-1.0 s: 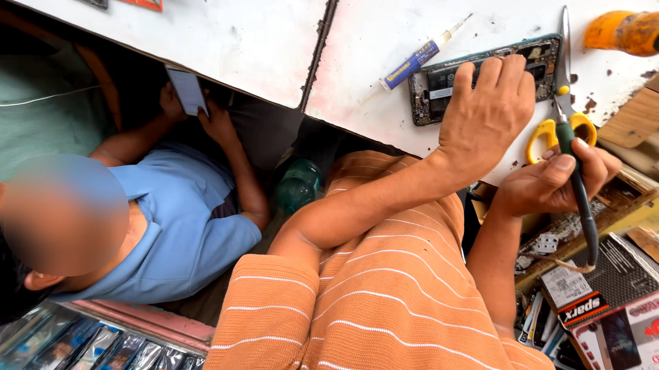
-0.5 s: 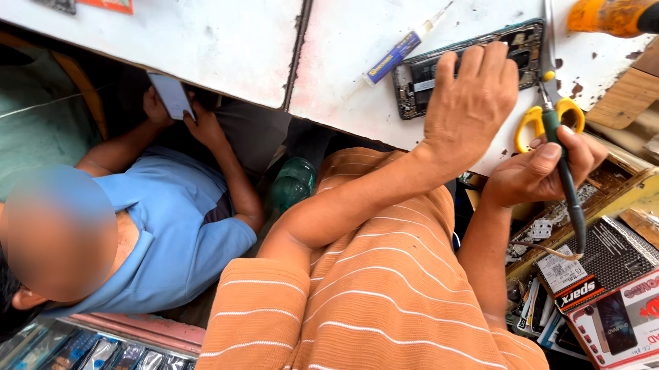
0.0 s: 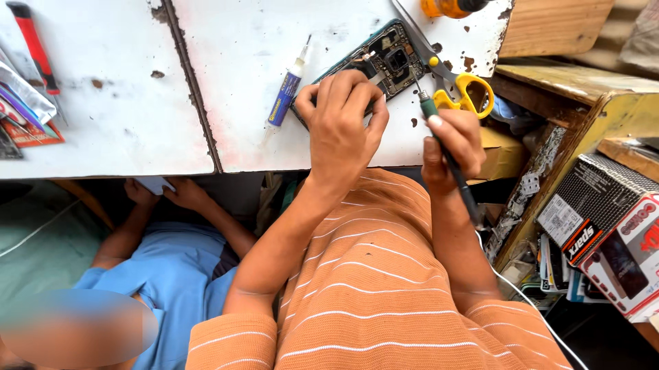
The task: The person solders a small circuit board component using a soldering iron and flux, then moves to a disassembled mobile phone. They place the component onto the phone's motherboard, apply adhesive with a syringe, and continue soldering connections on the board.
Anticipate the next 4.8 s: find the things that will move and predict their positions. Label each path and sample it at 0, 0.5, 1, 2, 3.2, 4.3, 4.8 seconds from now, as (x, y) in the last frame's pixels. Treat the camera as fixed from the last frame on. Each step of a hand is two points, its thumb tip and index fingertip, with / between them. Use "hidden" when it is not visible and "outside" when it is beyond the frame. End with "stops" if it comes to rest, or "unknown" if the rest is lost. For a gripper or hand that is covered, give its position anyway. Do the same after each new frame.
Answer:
green and black soldering iron: (445, 150) (438, 145) (430, 141) (444, 141) (429, 155) (458, 150) (453, 145)
left hand: (384, 98)/(378, 96) (382, 126)/(381, 120) (384, 131)/(382, 123) (369, 105)/(365, 102) (374, 96)/(371, 93) stops
right hand: (424, 126)/(434, 109) (395, 131)/(420, 117) (390, 129)/(413, 115) (420, 129)/(435, 110) (406, 133)/(416, 121) (419, 130)/(435, 114) (413, 122)/(428, 108)

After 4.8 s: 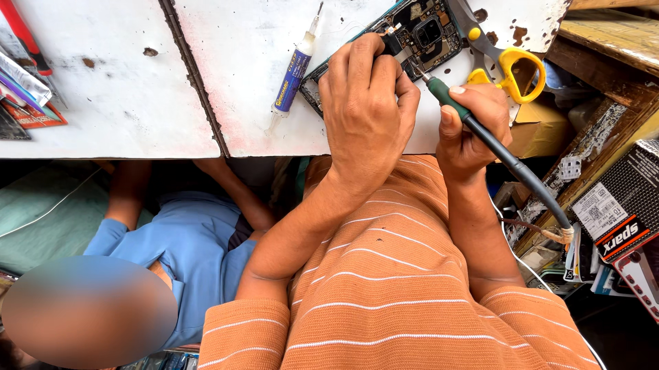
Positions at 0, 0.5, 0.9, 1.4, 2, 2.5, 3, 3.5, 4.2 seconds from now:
green and black soldering iron: (486, 138) (485, 137) (490, 139) (482, 139) (483, 145) (479, 140) (473, 141) (483, 144) (487, 142)
right hand: (440, 109)/(460, 92) (440, 107)/(459, 93) (446, 111)/(464, 95) (437, 108)/(456, 94) (443, 114)/(460, 101) (438, 108)/(454, 96) (437, 111)/(452, 100) (445, 116)/(463, 103) (451, 119)/(473, 102)

